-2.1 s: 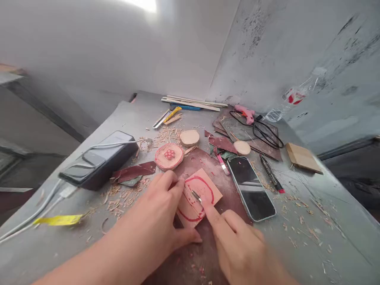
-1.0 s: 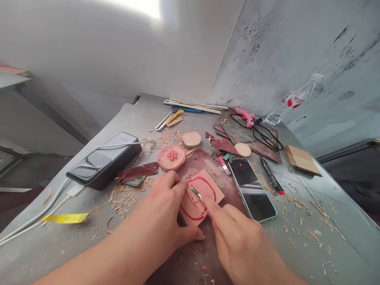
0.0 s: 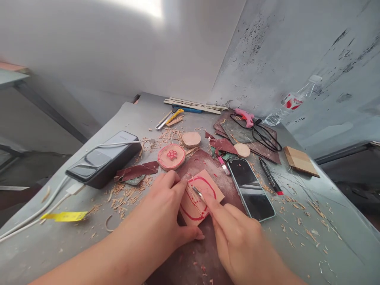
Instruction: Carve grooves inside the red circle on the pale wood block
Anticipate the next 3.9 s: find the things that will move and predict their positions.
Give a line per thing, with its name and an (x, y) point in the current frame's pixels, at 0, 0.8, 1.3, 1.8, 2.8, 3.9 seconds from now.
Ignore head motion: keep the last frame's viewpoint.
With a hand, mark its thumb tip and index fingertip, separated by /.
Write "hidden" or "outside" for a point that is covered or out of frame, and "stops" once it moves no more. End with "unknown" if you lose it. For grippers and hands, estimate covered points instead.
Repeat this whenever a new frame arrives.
wood-handled carving gouge: (201, 196) (203, 194) (219, 211) (226, 209) (215, 212) (218, 210)
left hand: (194, 228)/(189, 198) (195, 229)/(192, 197) (195, 227)/(191, 193) (188, 221)/(193, 186) (193, 220)/(194, 183) (190, 238)/(205, 182)
right hand: (219, 214)/(199, 190) (219, 208)/(200, 186) (241, 222)/(213, 208) (237, 209)/(220, 214) (233, 222)/(208, 215) (237, 225)/(211, 211)

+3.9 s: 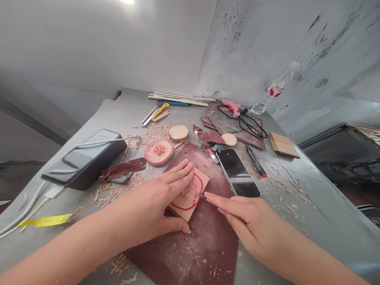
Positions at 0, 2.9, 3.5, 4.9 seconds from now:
wood-handled carving gouge: (206, 197) (197, 193) (207, 193) (209, 195)
left hand: (182, 226)/(194, 173) (186, 230)/(195, 173) (197, 227)/(192, 169) (198, 228)/(190, 165)
right hand: (224, 208)/(200, 198) (214, 206)/(193, 189) (223, 203)/(201, 188) (224, 201)/(195, 193)

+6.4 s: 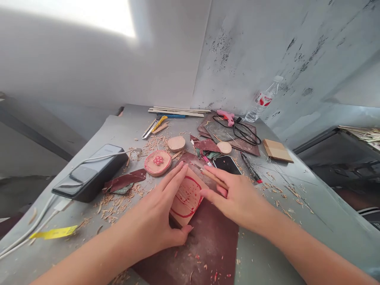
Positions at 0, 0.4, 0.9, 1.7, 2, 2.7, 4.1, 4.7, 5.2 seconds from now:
pale wood block with red circle: (186, 196) (187, 192) (194, 183) (186, 183) (186, 185) (186, 186) (197, 204) (194, 202) (210, 198)
wood-handled carving gouge: (209, 174) (211, 178) (228, 173) (220, 178) (220, 179) (216, 182) (221, 175) (203, 181) (195, 193)
left hand: (181, 219)/(187, 166) (190, 208)/(186, 169) (194, 191)/(187, 175) (193, 191)/(179, 166) (189, 191)/(182, 169) (188, 195)/(182, 170) (187, 204)/(190, 177) (177, 204)/(195, 179) (191, 202)/(193, 187)
right hand: (200, 190)/(197, 174) (204, 182)/(206, 191) (217, 173)/(215, 182) (208, 179)/(206, 188) (209, 181)/(207, 190) (208, 183)/(206, 190) (217, 178)/(210, 182) (214, 186)/(209, 193) (220, 173)/(215, 171)

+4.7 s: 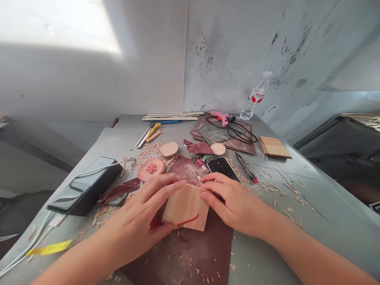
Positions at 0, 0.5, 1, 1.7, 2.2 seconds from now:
pale wood block with red circle: (187, 207) (201, 202) (200, 214) stops
wood-handled carving gouge: (194, 185) (183, 198) (177, 198) (160, 206) hidden
left hand: (168, 210)/(184, 184) (178, 208)/(181, 192) (187, 233)/(181, 222) (178, 244)/(167, 242) unknown
right hand: (203, 189)/(200, 197) (207, 176)/(205, 174) (206, 182)/(194, 181) (202, 237)/(190, 187) (222, 174)/(224, 167)

